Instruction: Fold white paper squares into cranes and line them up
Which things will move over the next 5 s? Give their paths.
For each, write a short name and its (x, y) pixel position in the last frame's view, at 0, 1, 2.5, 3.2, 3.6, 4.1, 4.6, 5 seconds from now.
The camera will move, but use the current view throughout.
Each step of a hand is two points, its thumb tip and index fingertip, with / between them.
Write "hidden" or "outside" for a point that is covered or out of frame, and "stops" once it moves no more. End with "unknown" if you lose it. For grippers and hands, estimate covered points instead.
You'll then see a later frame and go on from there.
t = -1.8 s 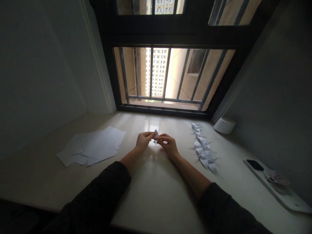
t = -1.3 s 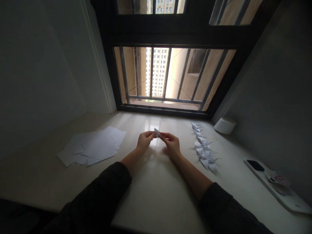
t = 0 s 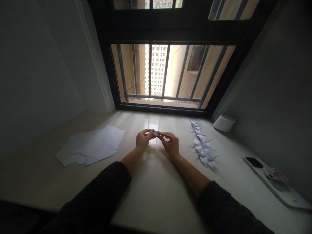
white paper crane: (156, 133) (160, 131) (161, 138) (162, 139) (162, 138) (160, 137) (160, 138) (162, 141)
left hand: (154, 130)/(155, 131) (159, 134)/(158, 132) (159, 139)/(160, 137) (160, 140)/(160, 138) (160, 139)/(160, 137) (159, 138)/(158, 135) (160, 137)/(157, 131) (163, 143)/(163, 141)
right hand: (158, 136)/(158, 132) (161, 134)/(161, 133) (163, 141)/(162, 138) (164, 140)/(164, 138) (164, 139)/(164, 139) (163, 140)/(164, 138) (164, 138)/(165, 136) (165, 138)/(166, 132)

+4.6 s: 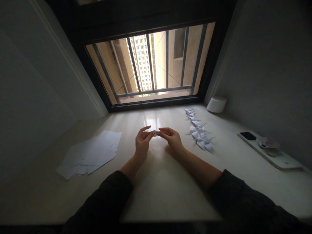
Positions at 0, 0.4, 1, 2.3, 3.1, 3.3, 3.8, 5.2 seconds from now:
left hand: (155, 132)/(151, 127) (159, 138)/(159, 136) (160, 136)/(160, 138) (160, 138)/(159, 138) (158, 136)/(158, 136) stops

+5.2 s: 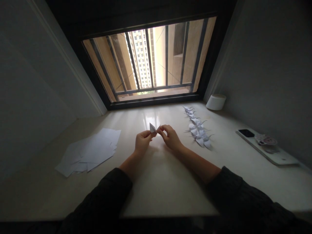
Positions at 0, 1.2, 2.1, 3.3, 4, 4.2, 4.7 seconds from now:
left hand: (157, 133)/(156, 133) (157, 132)/(157, 135) (158, 134)/(155, 129) (154, 130)/(153, 130) (156, 132)/(155, 132) (155, 131)/(154, 132) (153, 130)/(152, 127)
right hand: (158, 130)/(158, 132) (159, 129)/(159, 132) (159, 129)/(160, 131) (156, 134)/(157, 134) (156, 135)/(156, 135) (155, 136)/(156, 136) (156, 134)/(157, 135)

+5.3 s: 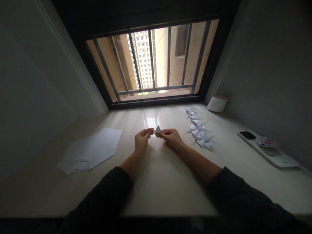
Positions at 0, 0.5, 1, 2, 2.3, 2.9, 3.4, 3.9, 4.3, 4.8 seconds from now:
left hand: (153, 130)/(153, 129) (152, 129)/(152, 128) (153, 130)/(153, 128) (153, 129)/(154, 130) (160, 134)/(159, 134) (157, 133)/(156, 132) stops
right hand: (157, 134)/(157, 135) (157, 132)/(157, 133) (157, 135)/(157, 135) (162, 128)/(160, 127) (161, 128)/(161, 127) (164, 126)/(164, 131) (163, 126)/(163, 130) (162, 127)/(162, 131) stops

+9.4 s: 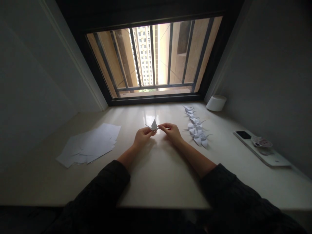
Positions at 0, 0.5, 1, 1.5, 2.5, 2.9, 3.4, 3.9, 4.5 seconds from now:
left hand: (156, 131)/(156, 132) (152, 128)/(153, 130) (153, 129)/(153, 130) (155, 128)/(157, 127) (153, 119)/(154, 129) (154, 123)/(155, 133) (152, 121)/(155, 131) (149, 120)/(153, 129) (148, 121)/(152, 130)
right hand: (160, 126)/(159, 127) (159, 126)/(158, 128) (158, 129)/(158, 132) (158, 128)/(158, 129) (157, 120)/(156, 126) (157, 121)/(156, 129) (159, 120)/(157, 128) stops

